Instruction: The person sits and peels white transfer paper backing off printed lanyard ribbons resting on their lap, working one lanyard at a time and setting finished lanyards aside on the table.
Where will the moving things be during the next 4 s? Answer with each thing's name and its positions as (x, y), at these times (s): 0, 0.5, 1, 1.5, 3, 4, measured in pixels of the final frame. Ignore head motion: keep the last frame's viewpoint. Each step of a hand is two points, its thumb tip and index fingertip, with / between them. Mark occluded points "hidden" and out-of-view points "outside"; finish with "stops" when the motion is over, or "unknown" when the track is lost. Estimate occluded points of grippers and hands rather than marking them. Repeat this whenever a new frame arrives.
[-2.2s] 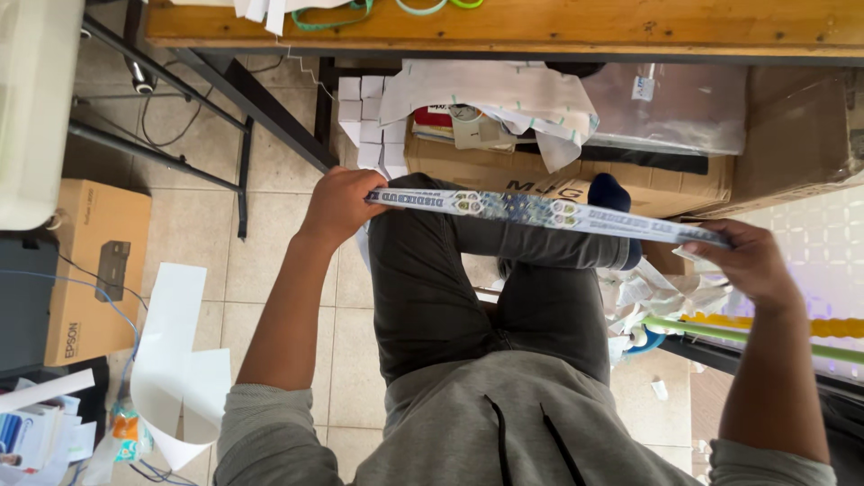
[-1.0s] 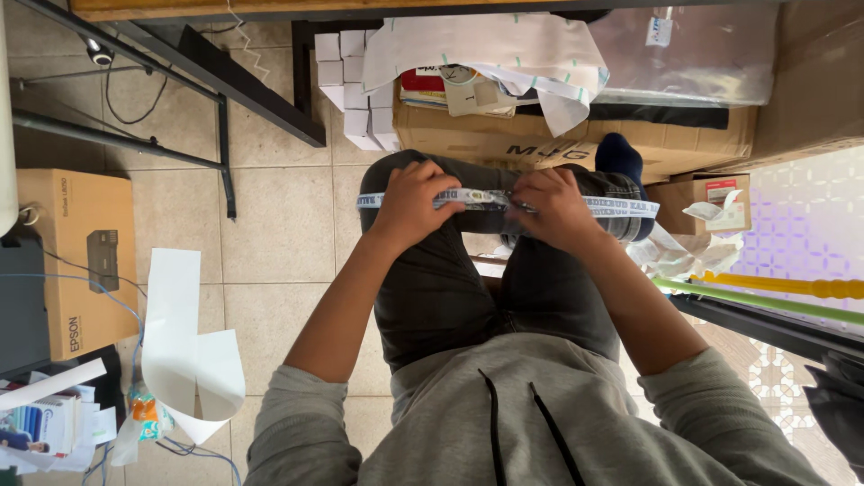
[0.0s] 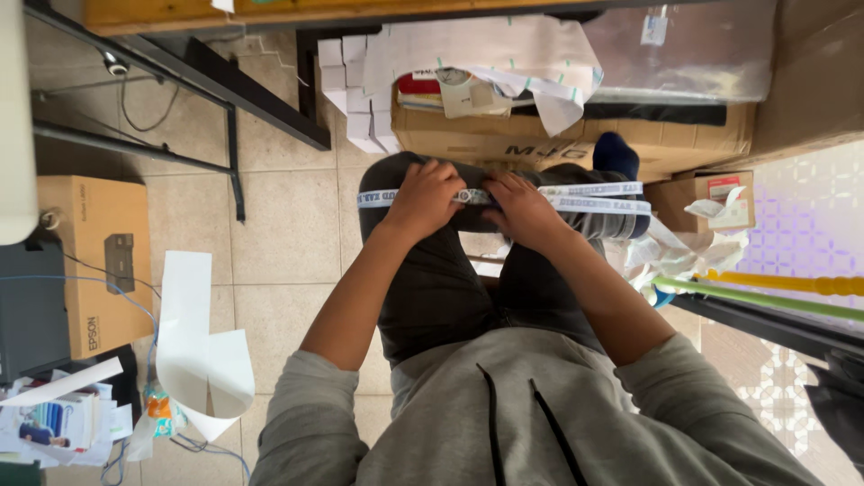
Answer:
blue printed lanyard ribbons: (483, 197) (525, 38) outside (490, 10) outside hidden
paper-backed strip of printed lanyards: (486, 54) (486, 54) (486, 54) (486, 54) (493, 48) (554, 172)
left hand: (460, 210)/(462, 191) (452, 95)/(460, 97) (515, 85)/(521, 39) (374, 106)/(396, 81) (448, 57)/(451, 36) (324, 214)/(321, 213)
right hand: (489, 218)/(490, 185) (584, 46)/(570, 59) outside outside (527, 160)/(532, 153) (767, 173)/(742, 148)

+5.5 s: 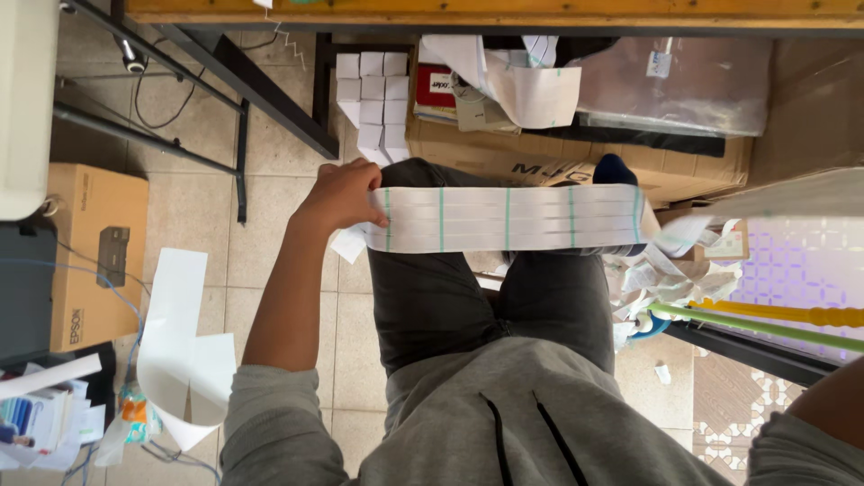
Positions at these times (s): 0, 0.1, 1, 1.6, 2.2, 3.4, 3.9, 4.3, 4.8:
paper-backed strip of printed lanyards: (510, 219) (513, 211) (509, 210) (534, 226) (548, 227) (559, 226) (546, 229) (561, 229) (565, 227)
torn white paper piece: hidden hidden hidden hidden (426, 209) (516, 219) (696, 258) hidden hidden
left hand: (383, 231)/(370, 198) (392, 212)/(381, 194) (448, 264)/(441, 256) (452, 193)/(453, 183) (416, 224)/(418, 221) (501, 197)/(503, 181) (504, 210)/(509, 188) (490, 187)/(489, 185) (490, 214)/(490, 211)

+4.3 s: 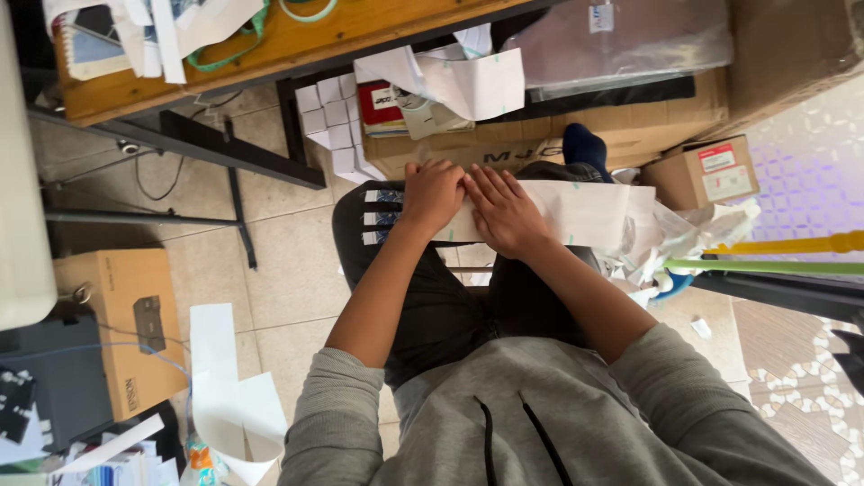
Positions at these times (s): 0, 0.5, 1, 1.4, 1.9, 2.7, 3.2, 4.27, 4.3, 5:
paper-backed strip of printed lanyards: (540, 212) (541, 210) (548, 205) (534, 207) (518, 198) (491, 208) (514, 205) (520, 208) (520, 209) (511, 205)
torn white paper piece: hidden hidden (456, 228) (310, 249) (550, 220) hidden hidden hidden hidden hidden
torn white paper piece: hidden hidden hidden hidden hidden hidden hidden (198, 243) (195, 246) (771, 214)
left hand: (463, 185)/(462, 182) (465, 213)/(465, 211) (440, 237)/(436, 229) (272, 219)/(286, 213) (513, 247)/(514, 199) (347, 218)/(353, 210) (452, 197)/(450, 173) (212, 255)/(208, 246) (196, 260)/(193, 251) (494, 206)/(482, 171)
right hand: (475, 214)/(468, 176) (482, 211)/(479, 168) (486, 205)/(482, 167) (483, 196)/(484, 171) (556, 215)/(550, 206) (527, 211)/(529, 183) (458, 187)/(459, 177) (461, 177)/(459, 167) (462, 175)/(460, 161) (738, 204)/(790, 195)

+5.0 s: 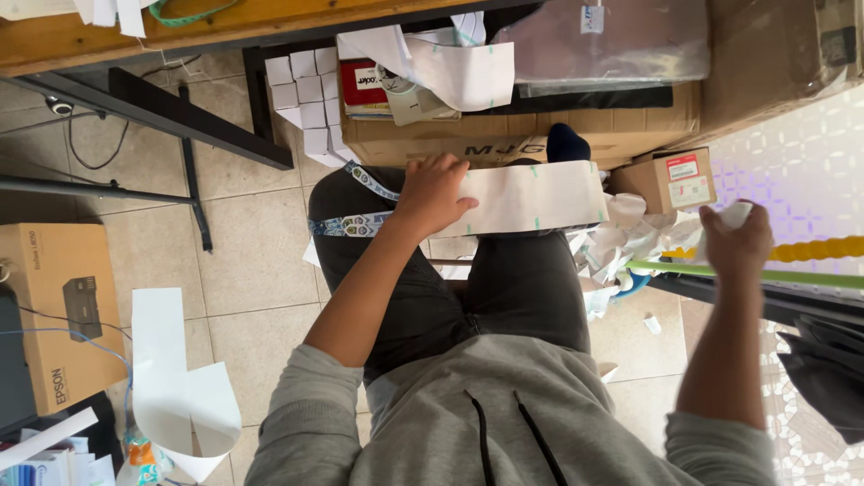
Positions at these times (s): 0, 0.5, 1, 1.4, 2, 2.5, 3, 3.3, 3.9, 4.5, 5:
paper-backed strip of printed lanyards: (493, 200) (482, 197) (474, 197) (482, 195) (488, 190) (508, 179) (493, 184) (472, 191) (504, 185) (506, 191) (588, 189)
torn white paper piece: hidden hidden hidden (426, 226) (447, 249) (714, 245) hidden hidden hidden hidden hidden
torn white paper piece: hidden hidden hidden hidden hidden hidden hidden hidden (424, 173) (421, 244) (528, 229)
left hand: (475, 200)/(464, 164) (460, 177)/(460, 175) (442, 209)/(440, 203) (406, 232)/(400, 227) (415, 252)/(413, 245) (478, 207)/(477, 189) (448, 214)/(449, 214) (422, 225)/(421, 223) (424, 151)/(429, 146) (477, 237)/(453, 143) (580, 206)/(567, 169)
right hand: (699, 212)/(743, 206) (488, 197)/(483, 175) (472, 192)/(465, 165) (472, 187)/(469, 162) (477, 257)/(474, 198) (690, 233)/(725, 212) (569, 191)/(630, 146) (487, 223)/(485, 196) (498, 215)/(487, 209) (587, 160)/(589, 154) (664, 155)/(663, 153)

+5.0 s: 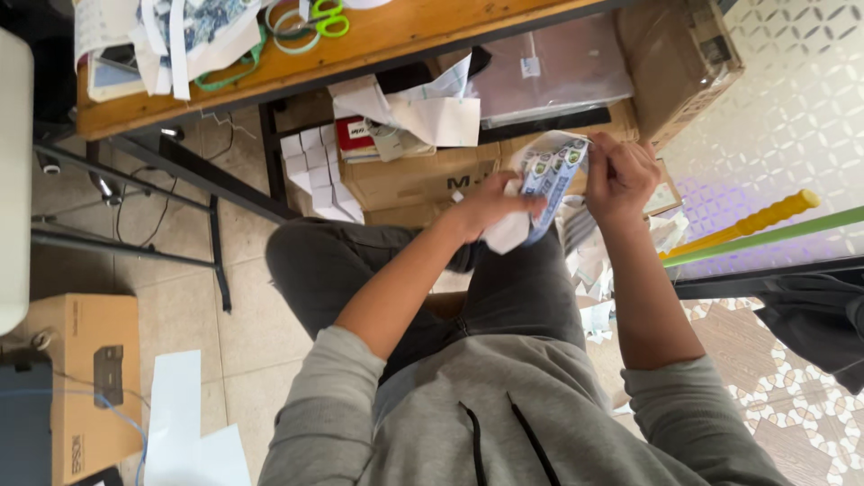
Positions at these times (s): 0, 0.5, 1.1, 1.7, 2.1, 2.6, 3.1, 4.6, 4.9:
paper-backed strip of printed lanyards: (543, 182) (557, 179) (462, 249) (474, 237) (452, 255) (525, 248) (440, 226) (471, 239) (464, 237)
torn white paper piece: (505, 234) (473, 252) hidden hidden hidden hidden hidden hidden hidden
white transfer paper sheet: hidden hidden (497, 173) (514, 175) (486, 177) (437, 149) (462, 155) (499, 200) (547, 198)
left hand: (542, 202)/(531, 181) (509, 248)/(512, 223) (474, 231)/(451, 232) (499, 197)/(499, 163) (451, 218)/(464, 201) (413, 151)/(412, 157) (443, 198)/(435, 192) (500, 275)/(490, 232) (487, 250)/(488, 253)
right hand: (596, 143)/(593, 141) (662, 102)/(648, 92) (464, 192)/(455, 180) (474, 230)/(477, 213) (471, 261)/(463, 265) (559, 290)/(548, 292) (503, 195)/(464, 191) (521, 216)/(505, 214) (573, 207)/(565, 207)

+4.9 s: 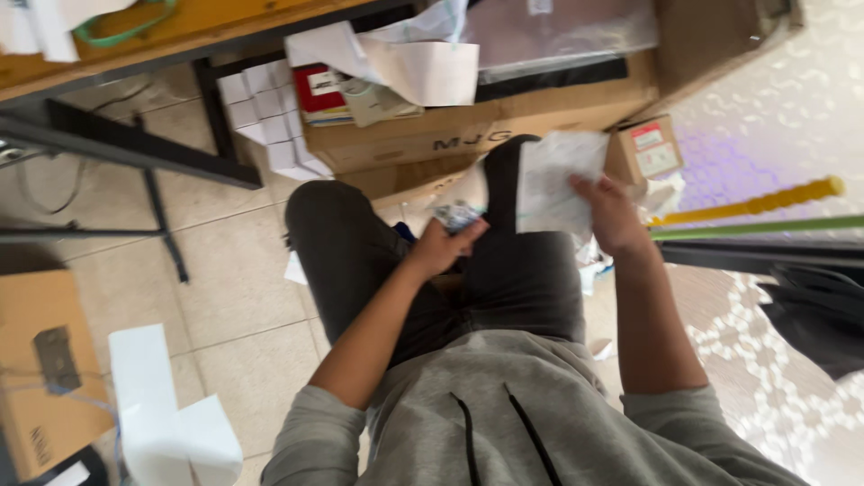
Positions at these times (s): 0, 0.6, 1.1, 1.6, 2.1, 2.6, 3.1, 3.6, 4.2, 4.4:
paper-backed strip of printed lanyards: (456, 213) (430, 208) (450, 191) (454, 229) (471, 227) (527, 210) (529, 220) (502, 198) (465, 222) (456, 207)
white transfer paper sheet: (559, 182) (665, 160) (578, 156) stops
white transfer paper sheet: hidden hidden hidden (471, 194) (388, 167) (181, 187) (464, 225) (538, 313) (545, 223) (644, 168)
left hand: (480, 226)/(481, 228) (457, 213)/(448, 234) (464, 201)/(473, 197) (477, 238)/(422, 184) (352, 146)/(354, 139) (170, 187)/(182, 171) (434, 206)/(440, 187) (537, 288)/(529, 268) (509, 250)/(496, 217) (474, 220)/(453, 176)
right hand: (577, 179)/(567, 176) (659, 145)/(694, 158) (564, 170)/(552, 167) (471, 221)/(463, 215) (502, 251)/(497, 244) (592, 217)/(593, 217) (619, 186)/(539, 188) (535, 221)/(507, 168) (573, 204)/(566, 187) (657, 168)/(660, 166)

